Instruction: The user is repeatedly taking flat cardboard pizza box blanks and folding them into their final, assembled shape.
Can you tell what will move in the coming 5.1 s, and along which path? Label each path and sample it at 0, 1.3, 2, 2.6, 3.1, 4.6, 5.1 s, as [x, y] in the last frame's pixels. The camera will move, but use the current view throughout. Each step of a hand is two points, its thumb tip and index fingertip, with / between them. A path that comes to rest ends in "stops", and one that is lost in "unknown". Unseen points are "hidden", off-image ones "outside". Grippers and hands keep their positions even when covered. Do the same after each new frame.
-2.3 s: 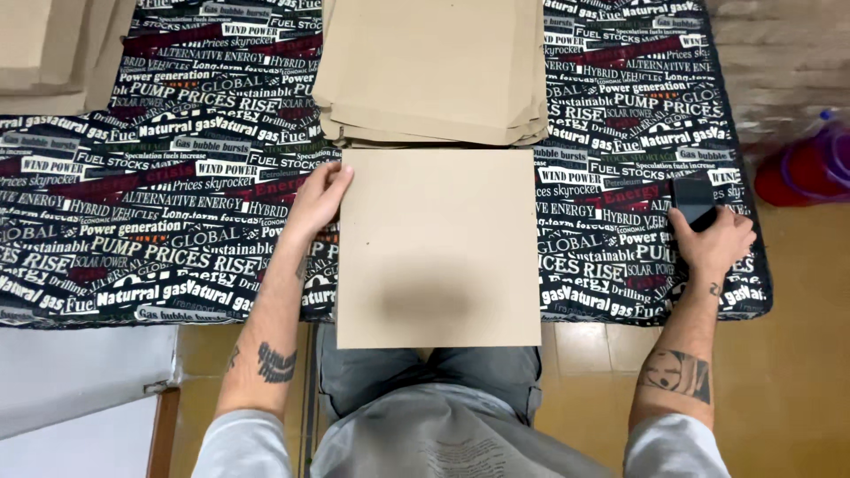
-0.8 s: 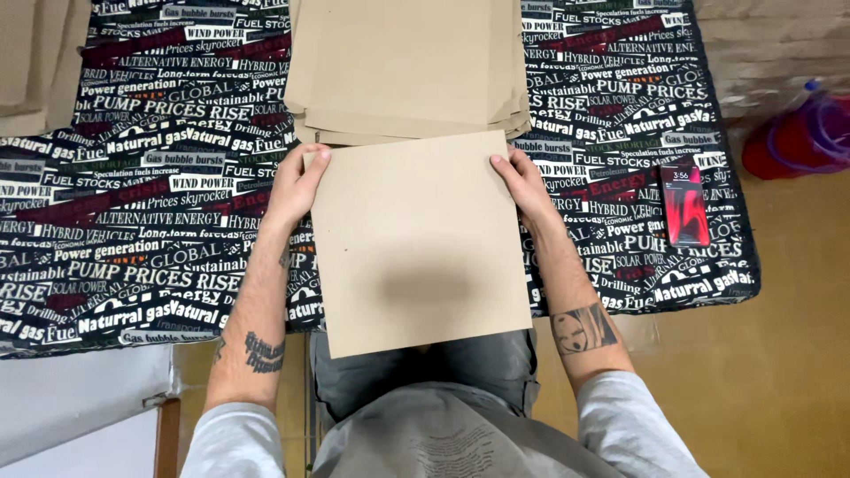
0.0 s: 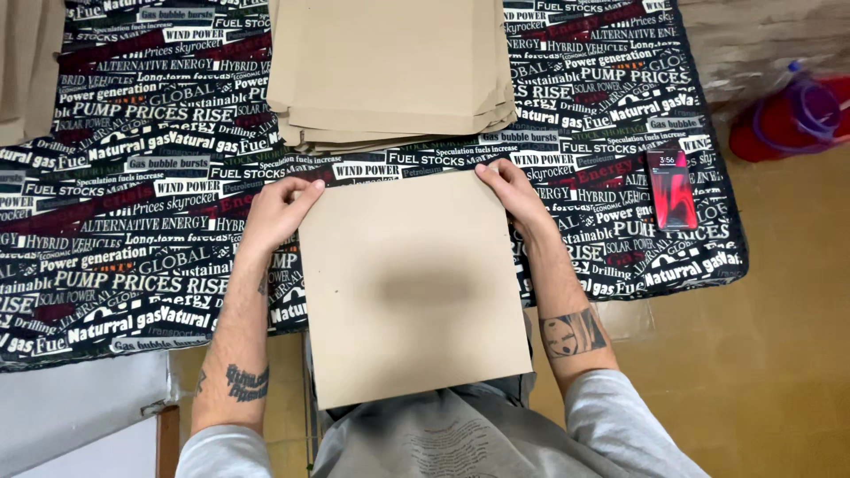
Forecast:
closed cardboard pizza box: [413, 285] [373, 313] [79, 188] outside outside outside outside
brown cardboard pizza box blank: [388, 46] [388, 46] [388, 46] [388, 46] [388, 46] [418, 66] [433, 167]
left hand: [318, 187]/[312, 191] [300, 261]/[305, 251] [230, 263]/[237, 255] outside outside [427, 165]/[432, 158] [393, 311]/[390, 307]
right hand: [481, 168]/[487, 178] [488, 187]/[474, 181] [287, 251]/[304, 202] [385, 283]/[389, 237] [437, 285]/[439, 253] [481, 265]/[489, 240] [417, 289]/[421, 283]

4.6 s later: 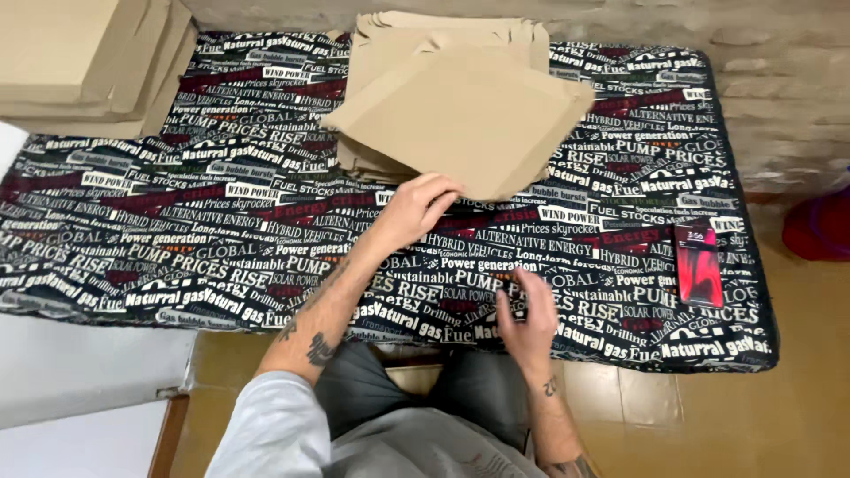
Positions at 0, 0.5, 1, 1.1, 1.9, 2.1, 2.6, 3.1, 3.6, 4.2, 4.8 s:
brown cardboard pizza box blank: [461, 119] [456, 207] [464, 204] [468, 205] [456, 276] [458, 273] [470, 273] [404, 328] [411, 280] [426, 276] [428, 289]
left hand: [453, 202]/[459, 197] [399, 328]/[398, 323] [413, 317]/[408, 312] [415, 329]/[411, 308] [380, 374]/[380, 367] [362, 371]/[362, 365] [387, 369]/[387, 364] [296, 354]/[323, 331] [327, 370]/[323, 367] [350, 376]/[351, 373] [330, 367]/[349, 344]
right hand: [489, 300]/[499, 277] [425, 311]/[430, 307] [436, 315]/[430, 310] [440, 317]/[432, 314] [424, 382]/[418, 363] [431, 375]/[422, 367] [427, 376]/[417, 369] [399, 445]/[390, 444] [474, 368]/[463, 356] [410, 378]/[404, 372] [411, 396]/[405, 397]

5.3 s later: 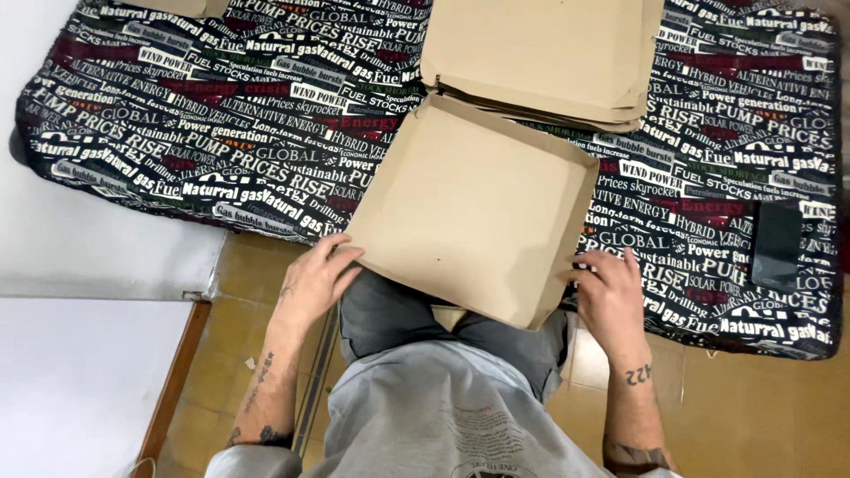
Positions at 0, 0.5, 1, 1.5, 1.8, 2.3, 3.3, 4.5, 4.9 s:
brown cardboard pizza box blank: [471, 212] [475, 209] [494, 203] [387, 212] [286, 149] [283, 137] stops
brown cardboard pizza box blank: [538, 37] [538, 37] [538, 37] [538, 37] [538, 37] [538, 37] [556, 125] [531, 185] [549, 211]
left hand: [356, 270]/[359, 255] [346, 277]/[356, 257] [387, 270]/[387, 256] [281, 278]/[278, 270] [197, 225]/[194, 215] [400, 128]/[403, 102] [463, 169]/[477, 174] [418, 237]/[417, 234] [433, 311]/[441, 278]
right hand: [576, 282]/[570, 282] [445, 305]/[441, 286] [465, 302]/[455, 296] [503, 294]/[507, 267] [571, 270]/[581, 246] [584, 266]/[591, 250] [598, 252]/[622, 233] [588, 279]/[579, 277] [495, 299]/[487, 294]

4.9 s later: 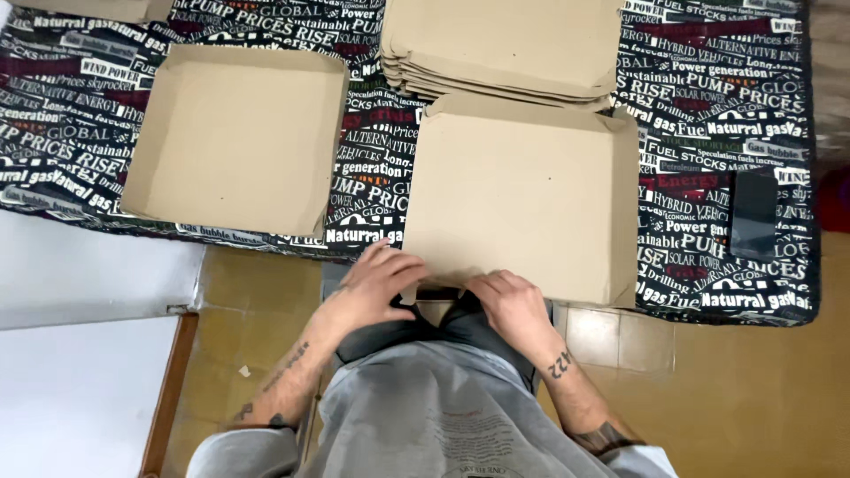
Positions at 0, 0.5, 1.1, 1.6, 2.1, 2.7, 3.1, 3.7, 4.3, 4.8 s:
brown cardboard pizza box blank: [239, 141] [239, 141] [239, 141] [239, 141] [239, 141] [239, 141] [239, 141] [239, 141] [239, 141] [269, 116]
brown cardboard pizza box blank: [521, 199] [528, 198] [506, 233] [483, 208] [488, 201] [502, 202] [478, 234] [496, 205] [475, 207] [473, 209]
left hand: [415, 308]/[420, 274] [437, 281]/[432, 279] [387, 280]/[414, 258] [364, 278]/[364, 275] [380, 297]/[382, 294] [405, 311]/[417, 275] [360, 282]/[372, 262] [388, 290]/[389, 279] [372, 250]/[351, 224] [279, 258]/[267, 262]
right hand: [475, 292]/[466, 288] [480, 297]/[469, 292] [472, 335]/[459, 337] [568, 285]/[561, 283] [465, 298]/[454, 288] [465, 315]/[450, 312] [554, 334]/[544, 338] [467, 298]/[456, 294] [446, 311]/[436, 308] [478, 306]/[482, 283]

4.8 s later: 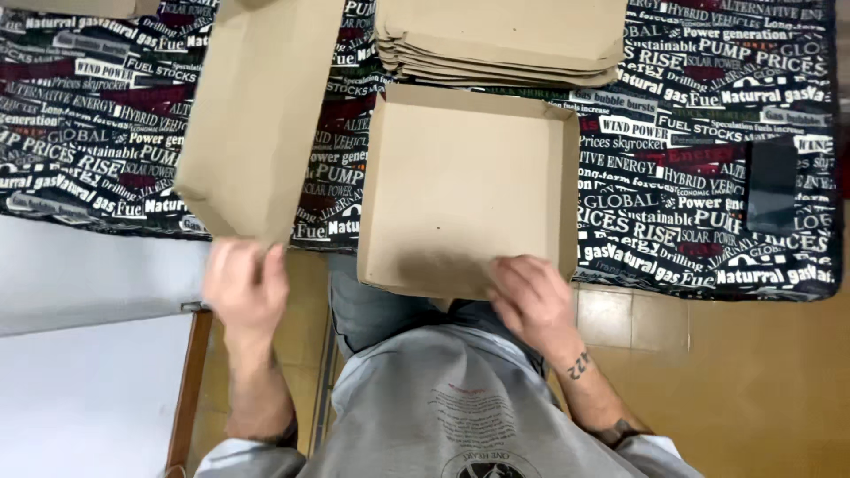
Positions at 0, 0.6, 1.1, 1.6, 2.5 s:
brown cardboard pizza box blank: [259, 106] [499, 159] [518, 180] [467, 190] [457, 172]
brown cardboard pizza box blank: [470, 193] [461, 212] [475, 211] [458, 203] hidden
left hand: [276, 252]/[265, 257] [317, 262]/[334, 233] [393, 294]/[372, 270] [354, 270]/[336, 247] [371, 253]/[344, 235]
right hand: [480, 292]/[483, 268] [599, 312]/[612, 255] [602, 288]/[626, 254] [561, 271]/[578, 242] [554, 229]/[567, 202]

